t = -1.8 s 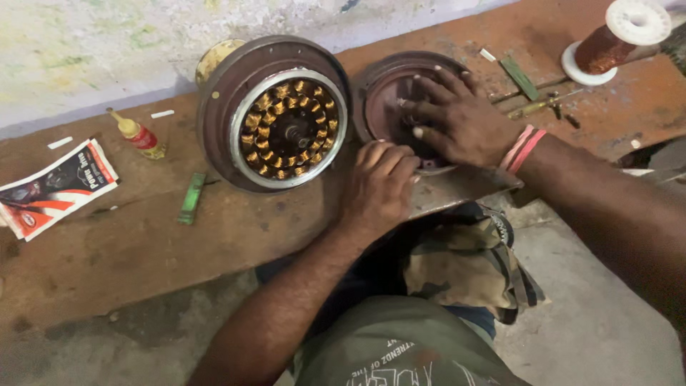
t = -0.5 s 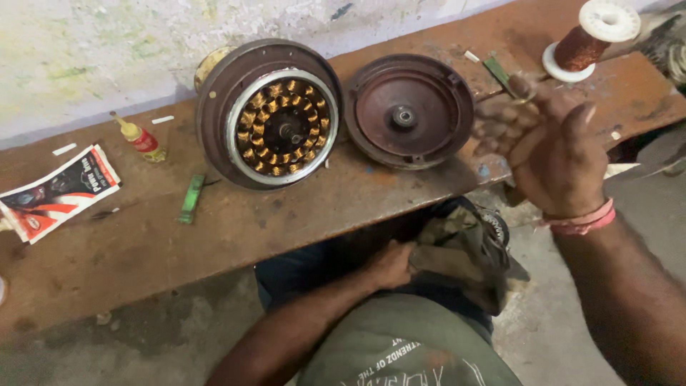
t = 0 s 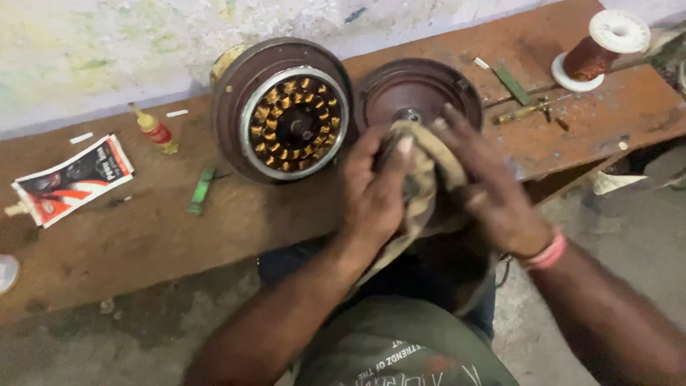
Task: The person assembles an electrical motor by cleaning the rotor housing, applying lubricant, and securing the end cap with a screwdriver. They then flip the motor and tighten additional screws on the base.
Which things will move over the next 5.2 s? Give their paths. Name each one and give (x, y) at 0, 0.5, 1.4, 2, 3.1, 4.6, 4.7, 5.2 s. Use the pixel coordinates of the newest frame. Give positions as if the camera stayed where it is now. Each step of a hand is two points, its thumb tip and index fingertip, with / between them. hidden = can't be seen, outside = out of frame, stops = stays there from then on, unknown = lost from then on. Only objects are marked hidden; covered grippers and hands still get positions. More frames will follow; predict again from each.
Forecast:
camouflage cloth rag: (427, 198) (412, 217) (432, 228) (555, 262) (463, 261) stops
screwdriver with yellow-green handle: (527, 109) (527, 109) (527, 109) (527, 109) (527, 90) (454, 96) (457, 98) (475, 91)
left hand: (411, 147)/(416, 138) (408, 143)/(410, 125) (402, 148)/(436, 146) (412, 301)/(428, 271) (369, 219)/(362, 204) (400, 180)/(389, 149) (400, 181)/(390, 150) (400, 175)/(390, 141)
right hand: (474, 196)/(448, 125) (396, 218)/(400, 147) (428, 248)/(454, 175) (526, 234)/(533, 204) (540, 90)/(529, 80) (442, 108)/(461, 99) (444, 109)/(461, 103) (487, 104)/(497, 92)

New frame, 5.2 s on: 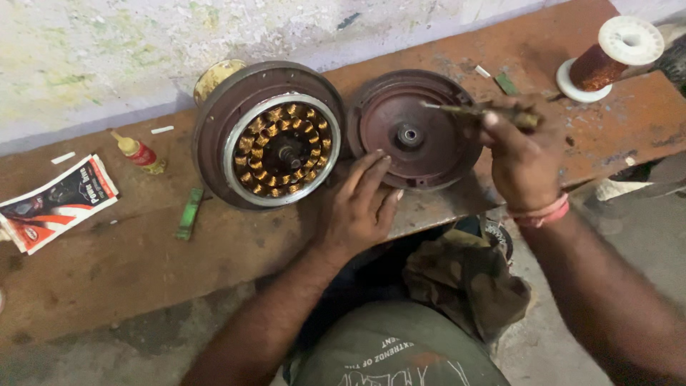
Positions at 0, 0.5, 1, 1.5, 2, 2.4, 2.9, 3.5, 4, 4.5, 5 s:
screwdriver with yellow-green handle: (479, 114) (442, 157) (420, 167) (382, 182) (379, 186) (379, 185) (380, 187) (379, 179) (429, 191) (461, 116) (446, 120)
left hand: (398, 192)/(386, 157) (449, 157)/(449, 154) (431, 174)/(414, 173) (390, 189)/(382, 191) (388, 194)/(379, 198) (387, 193)/(377, 197) (389, 195)/(379, 199) (387, 190)/(379, 187) (428, 219)/(423, 189) (396, 198)/(383, 163) (396, 199)/(384, 165)
right hand: (491, 116)/(503, 103) (456, 181)/(461, 164) (511, 115)/(437, 125) (439, 133)/(428, 115) (448, 148)/(413, 119) (434, 137)/(411, 112) (427, 151)/(406, 121) (454, 153)/(447, 112) (438, 200)/(428, 156) (445, 120)/(449, 111) (436, 134)/(436, 120)

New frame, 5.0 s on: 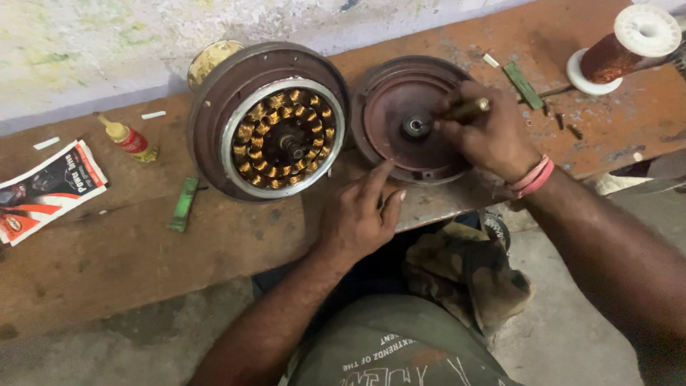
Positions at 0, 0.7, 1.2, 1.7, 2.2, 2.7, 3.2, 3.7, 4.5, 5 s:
screwdriver with yellow-green handle: (459, 112) (472, 96) (467, 99) (474, 91) (451, 192) (421, 177) (423, 193) (383, 186) stops
left hand: (402, 193)/(391, 157) (402, 193)/(389, 157) (403, 193)/(391, 156) (401, 191)/(389, 155) (430, 181)/(441, 180) (431, 187)/(414, 190) (431, 202)/(412, 198) (392, 187)/(379, 188) (386, 189)/(375, 194) (388, 192)/(376, 196)
right hand: (444, 126)/(445, 111) (461, 106)/(465, 91) (450, 117)/(452, 100) (469, 96)/(475, 83) (442, 176)/(455, 174) (469, 178)/(452, 148) (525, 138)/(454, 144) (425, 171)/(420, 113) (420, 172)/(407, 118) (436, 169)/(419, 122)

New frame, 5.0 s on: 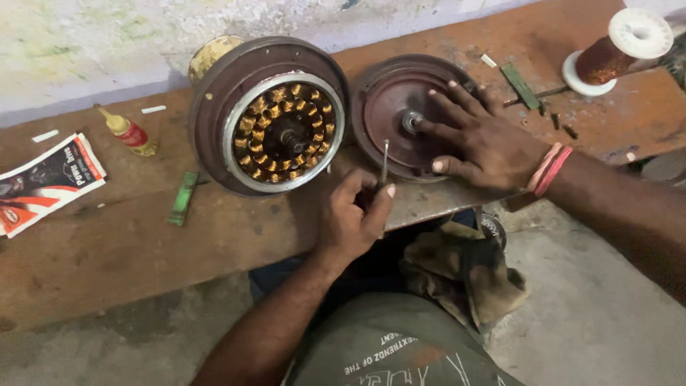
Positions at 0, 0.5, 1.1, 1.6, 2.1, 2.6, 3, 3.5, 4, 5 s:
camouflage cloth rag: (464, 273) (464, 273) (464, 273) (454, 268) (451, 271) (480, 272) stops
screwdriver with yellow-green handle: (384, 186) (382, 189) (384, 188) (379, 193) (381, 189) (451, 225) (489, 110) (462, 105) (466, 89) (473, 88)
left hand: (388, 190)/(376, 194) (389, 191)/(377, 196) (389, 191)/(377, 194) (387, 195)/(376, 200) (386, 190)/(375, 195) (450, 222)/(430, 211) (407, 185)/(399, 150) (401, 182)/(397, 158) stops
right hand: (435, 168)/(418, 122) (463, 147)/(420, 112) (461, 153)/(429, 128) (469, 279)/(464, 245) (466, 278)/(462, 261) (446, 222)/(436, 183) (475, 112)/(470, 102) (444, 121)/(447, 107) (462, 82)/(464, 86) (455, 94)/(456, 90)

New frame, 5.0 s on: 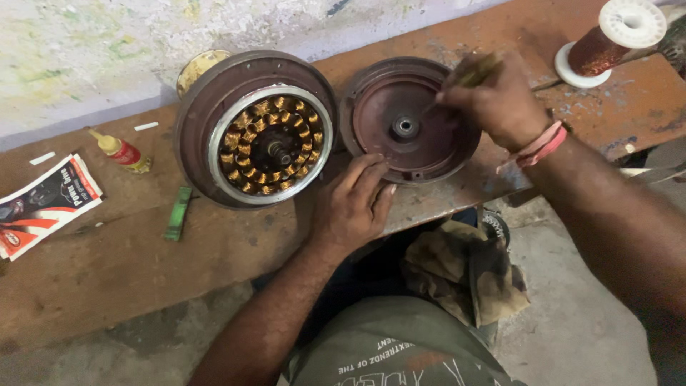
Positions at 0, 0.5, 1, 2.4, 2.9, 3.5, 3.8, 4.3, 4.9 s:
camouflage cloth rag: (464, 271) (464, 271) (464, 271) (486, 272) (426, 278) (435, 267) (427, 260) stops
screwdriver with yellow-green handle: (461, 88) (439, 88) (461, 91) (525, 156) (469, 213) (483, 108) (446, 101) (433, 91) (432, 84)
left hand: (392, 187)/(383, 162) (392, 188)/(383, 165) (394, 189)/(384, 164) (440, 270)/(428, 259) (419, 216)/(411, 183) (413, 227)/(400, 216) (407, 227)/(391, 218) stops
right hand: (444, 95)/(445, 91) (422, 105)/(428, 101) (446, 93)/(447, 91) (515, 165)/(519, 154) (461, 225)/(452, 211) (467, 114)/(469, 101) (432, 112)/(437, 102) (421, 104)/(424, 96) (422, 99)/(431, 90)

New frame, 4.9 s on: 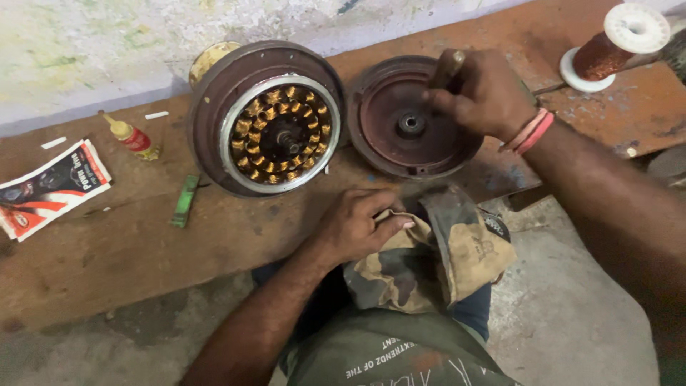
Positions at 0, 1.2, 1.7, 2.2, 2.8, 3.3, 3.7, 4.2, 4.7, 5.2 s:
camouflage cloth rag: (431, 252) (422, 248) (428, 240) (428, 248) (426, 246) (429, 248) (433, 249) (464, 253) (595, 259) (528, 281)
screwdriver with yellow-green handle: (439, 84) (485, 216) (447, 278) (468, 112) (462, 99) (534, 99) (504, 114) stops
flat green strip: (519, 83) (519, 83) (519, 83) (519, 83) (519, 83) (519, 83) (509, 83) (505, 88) stops
left hand: (411, 223)/(397, 214) (396, 193)/(389, 190) (388, 186)/(386, 183) (389, 196)/(385, 176) (391, 196)/(385, 162) (389, 200)/(389, 175) (406, 209)/(408, 184) (434, 208)/(445, 187) (412, 195)/(419, 164) (422, 174)/(421, 168)
right hand: (430, 98)/(439, 90) (478, 225)/(473, 215) (444, 289)/(434, 274) (454, 121)/(455, 106) (467, 86)/(462, 92) (531, 101)/(546, 85) (526, 123)/(535, 102) (533, 242)/(522, 241) (602, 244)/(603, 240) (566, 220)/(571, 204)

